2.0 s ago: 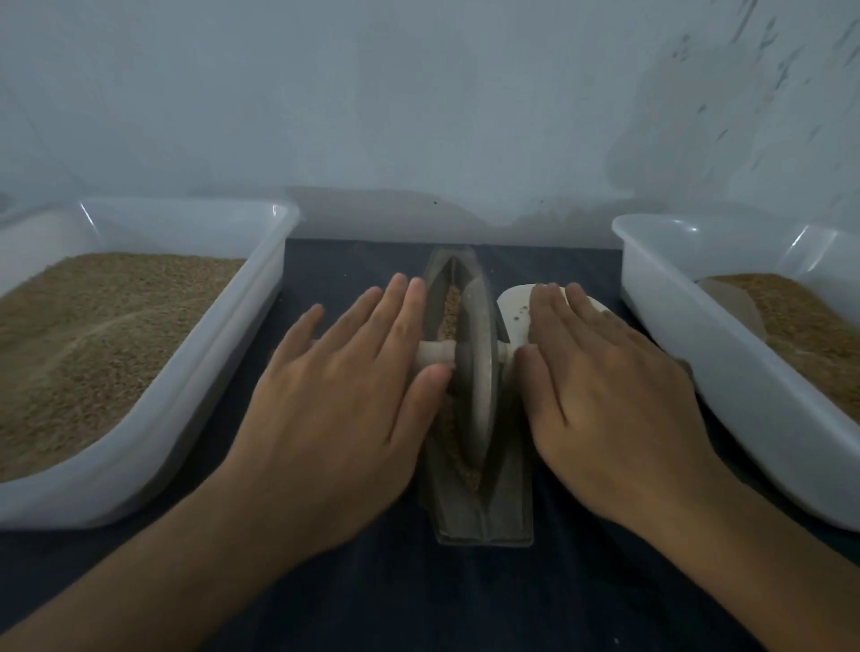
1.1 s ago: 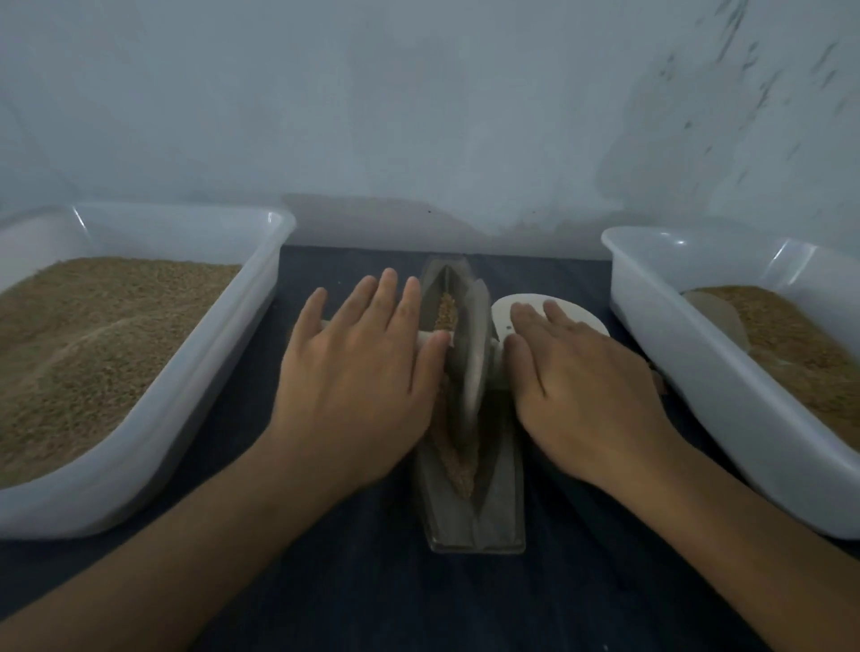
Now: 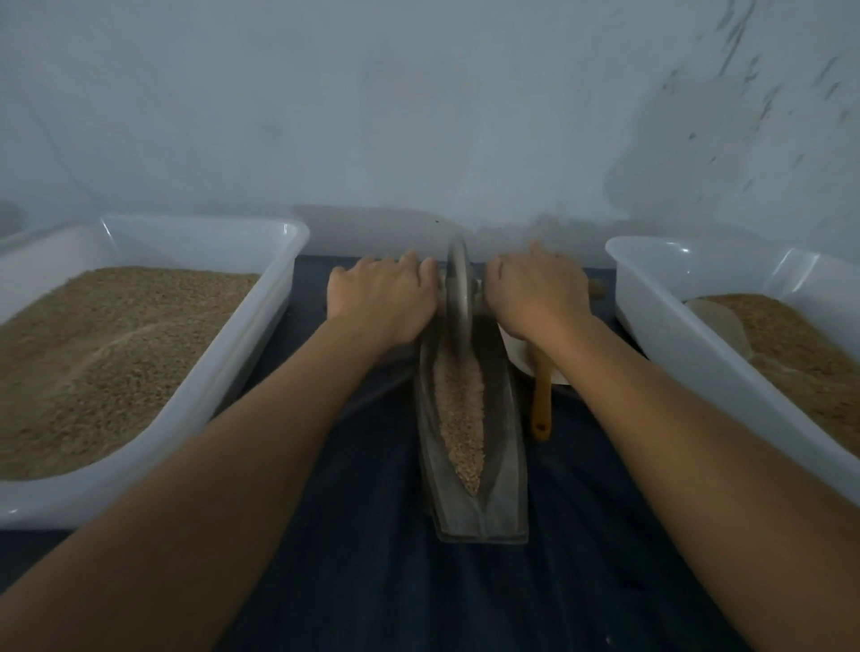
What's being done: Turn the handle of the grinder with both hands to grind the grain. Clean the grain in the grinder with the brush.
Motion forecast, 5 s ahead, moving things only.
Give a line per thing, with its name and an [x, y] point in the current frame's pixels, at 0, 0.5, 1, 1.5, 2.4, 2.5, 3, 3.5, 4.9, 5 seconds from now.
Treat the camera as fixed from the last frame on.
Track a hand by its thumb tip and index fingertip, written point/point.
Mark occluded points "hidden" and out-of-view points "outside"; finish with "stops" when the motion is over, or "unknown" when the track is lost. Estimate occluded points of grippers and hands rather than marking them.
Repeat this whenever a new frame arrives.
metal grinding wheel with white-wrapped handles: [460, 293] [470, 341] [466, 352] [459, 293] [458, 317] [466, 351] [453, 302] [455, 314] [428, 297] [429, 298]
orange-handled brush: [542, 379] [542, 379] [542, 379] [542, 379] [542, 379] [542, 379] [542, 379] [542, 379] [516, 365] [517, 365]
left hand: [423, 270]/[410, 291] [438, 314]/[417, 289] [427, 330]/[406, 302] [431, 261]/[415, 253] [423, 289]/[405, 279] [424, 324]/[402, 288] [421, 289]/[410, 295] [416, 293]/[389, 331] [366, 270]/[371, 337] [365, 271]/[368, 337]
right hand: [509, 264]/[509, 301] [503, 310]/[503, 292] [515, 325]/[518, 308] [494, 255]/[507, 299] [500, 286]/[506, 308] [511, 322]/[512, 305] [494, 256]/[503, 301] [600, 306]/[575, 286] [568, 410]/[532, 395] [559, 411]/[531, 396]

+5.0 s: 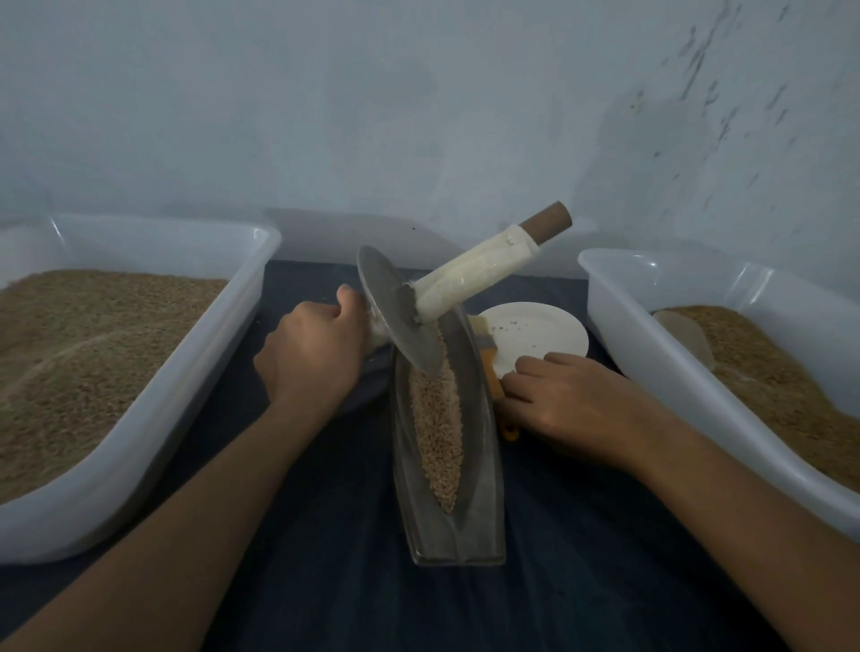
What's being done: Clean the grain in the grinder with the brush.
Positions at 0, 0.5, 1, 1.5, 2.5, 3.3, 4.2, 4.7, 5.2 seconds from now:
metal grinding wheel with white-wrapped handles: [404, 308] [380, 290] [371, 288] [372, 292] [385, 299] [388, 301] [392, 305] [388, 302] [384, 296]
orange-handled brush: [493, 376] [548, 300] [453, 287] [458, 287] [499, 309] [489, 352] [475, 367] [482, 365] [568, 281]
left hand: [339, 280]/[341, 347] [316, 275]/[332, 337] [307, 280]/[329, 332] [309, 286]/[331, 331] [325, 295]/[342, 340] [327, 293]/[341, 342] [333, 295]/[344, 350] [328, 293]/[342, 345] [324, 289]/[340, 340]
right hand: [534, 421]/[506, 407] [562, 303]/[561, 300] [464, 267]/[471, 278] [477, 249]/[484, 266] [540, 222]/[547, 255] [522, 210]/[545, 277] [511, 249]/[518, 308] [522, 251]/[530, 310] [624, 198]/[613, 241]

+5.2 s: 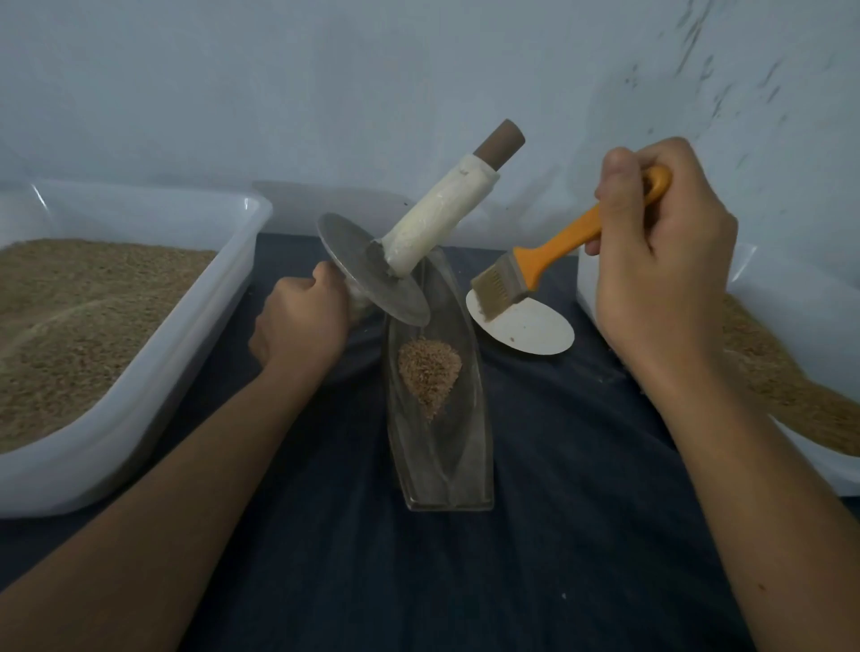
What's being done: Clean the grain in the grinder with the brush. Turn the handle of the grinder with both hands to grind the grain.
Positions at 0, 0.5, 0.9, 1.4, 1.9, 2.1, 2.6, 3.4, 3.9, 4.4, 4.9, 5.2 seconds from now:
metal grinding wheel with white-wrapped handles: [378, 266] [382, 272] [412, 305] [428, 288] [430, 338] [430, 289] [437, 342] [438, 337] [439, 329] [434, 291] [435, 339] [431, 290]
orange-handled brush: [558, 247] [516, 344] stops
left hand: [318, 258]/[334, 310] [318, 264]/[327, 318] [347, 260]/[338, 324] [377, 253]/[357, 273] [362, 352]/[357, 338] [391, 276]/[368, 285] [369, 337]/[350, 337] [377, 296]/[356, 329] [378, 295]/[355, 331] [394, 255]/[363, 277] [368, 307]/[347, 350] [383, 257]/[359, 279]
right hand: [613, 163]/[602, 208] [523, 392]/[507, 387] [533, 219]/[531, 238] [453, 241]/[479, 283] [484, 294]/[511, 351] [457, 250]/[482, 293] [491, 294]/[508, 347] [490, 290]/[508, 342] [497, 290]/[509, 339] [474, 264]/[485, 289] [494, 305]/[511, 355] [468, 254]/[490, 290]

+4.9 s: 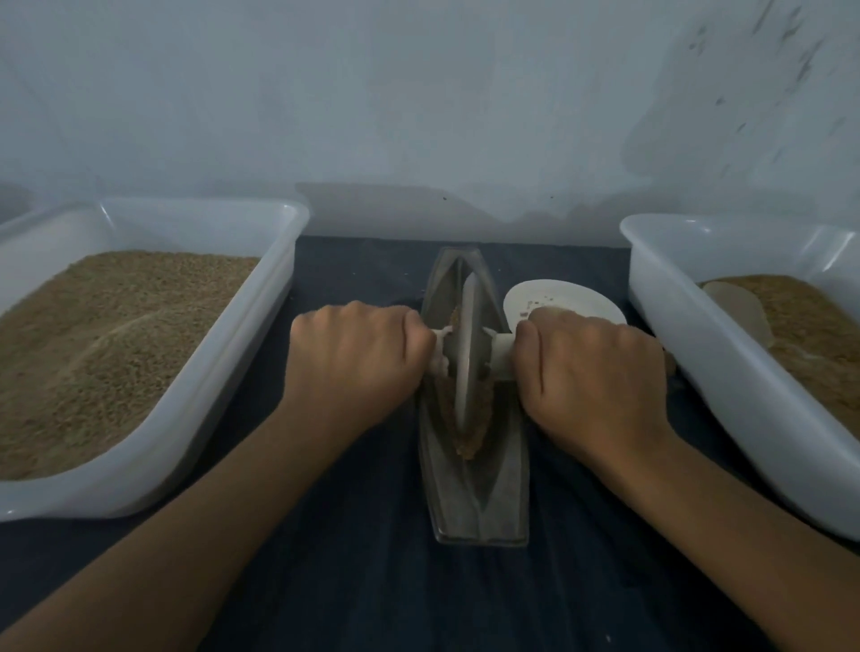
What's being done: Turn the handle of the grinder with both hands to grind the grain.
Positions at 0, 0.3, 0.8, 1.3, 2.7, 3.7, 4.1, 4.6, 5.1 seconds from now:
metal grinding wheel with white-wrapped handles: [469, 351] [467, 294] [462, 354] [472, 305] [472, 290] [474, 307] [466, 334] [479, 346] [469, 280]
left hand: [400, 317]/[380, 361] [417, 261]/[393, 284] [399, 335]/[377, 360] [411, 282]/[403, 289] [417, 255]/[399, 276] [411, 281]/[397, 305] [410, 292]/[407, 269] [419, 314]/[401, 288] [424, 247]/[409, 252]
right hand: [533, 315]/[551, 368] [506, 256]/[530, 293] [526, 308]/[547, 361] [520, 279]/[539, 318] [518, 256]/[531, 289] [526, 285]/[530, 325] [515, 286]/[518, 323] [530, 312]/[522, 332] [514, 275]/[523, 288]

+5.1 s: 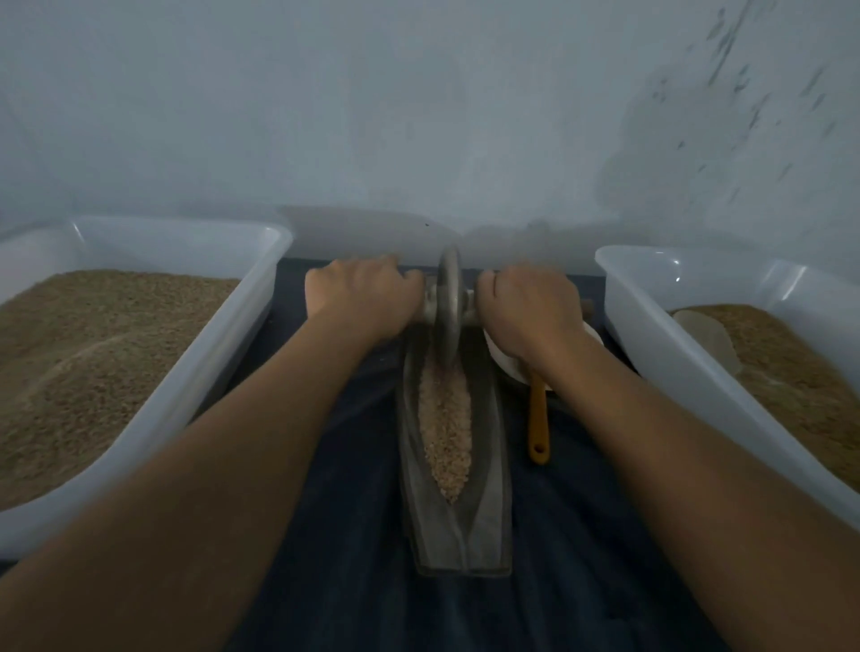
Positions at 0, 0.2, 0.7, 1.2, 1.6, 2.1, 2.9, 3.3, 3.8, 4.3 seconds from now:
metal grinding wheel with white-wrapped handles: [450, 305] [448, 337] [453, 322] [454, 378] [446, 314] [455, 354] [450, 354] [455, 335] [452, 333] [449, 372]
left hand: [406, 273]/[392, 277] [400, 316]/[386, 326] [407, 287]/[391, 311] [409, 340]/[390, 323] [396, 297]/[383, 313] [404, 322]/[388, 328] [400, 317]/[392, 317] [399, 306]/[384, 318] [395, 298]/[385, 307] [392, 343]/[380, 364]
right hand: [495, 301]/[503, 315] [499, 309]/[502, 331] [490, 296]/[508, 337] [504, 347]/[501, 345] [481, 282]/[500, 328] [496, 324]/[498, 363] [497, 316]/[501, 362] [492, 300]/[503, 349] [491, 289]/[499, 336] [504, 343]/[497, 331]

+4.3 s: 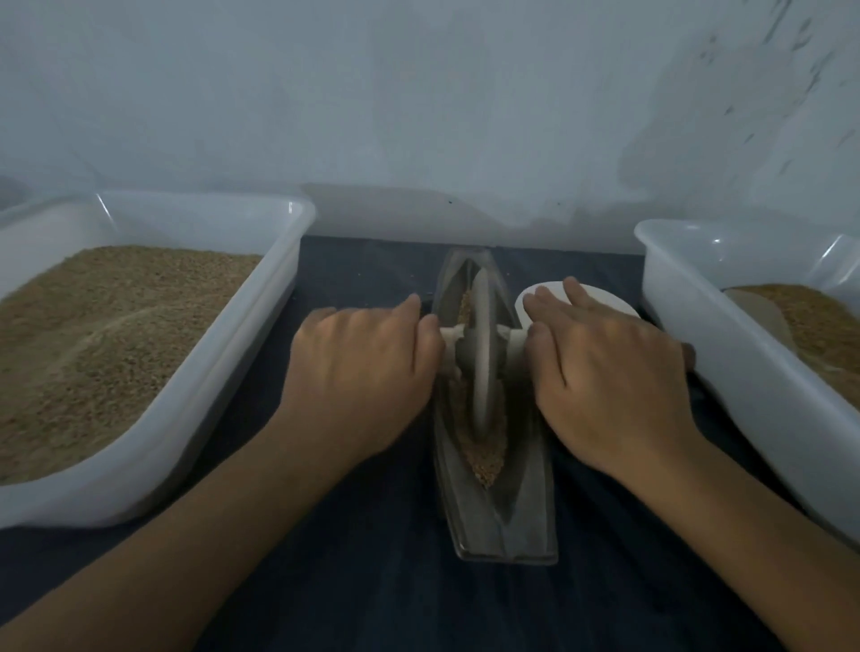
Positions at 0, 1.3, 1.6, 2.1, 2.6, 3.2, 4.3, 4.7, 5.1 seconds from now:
metal grinding wheel with white-wrapped handles: [482, 350] [475, 277] [488, 359] [482, 284] [481, 348] [482, 356] [486, 314] [482, 339] [482, 302]
left hand: [422, 318]/[408, 341] [418, 261]/[411, 284] [424, 325]/[412, 328] [427, 258]/[415, 286] [432, 325]/[416, 295] [432, 337]/[411, 306] [446, 273]/[428, 258] [437, 316]/[415, 283] [440, 266]/[421, 287]
right hand: [544, 318]/[533, 307] [516, 244]/[533, 295] [542, 333]/[530, 324] [521, 256]/[535, 304] [525, 312]/[520, 316] [539, 322]/[535, 310] [528, 274]/[537, 327] [537, 301]/[526, 299] [520, 259]/[529, 312]

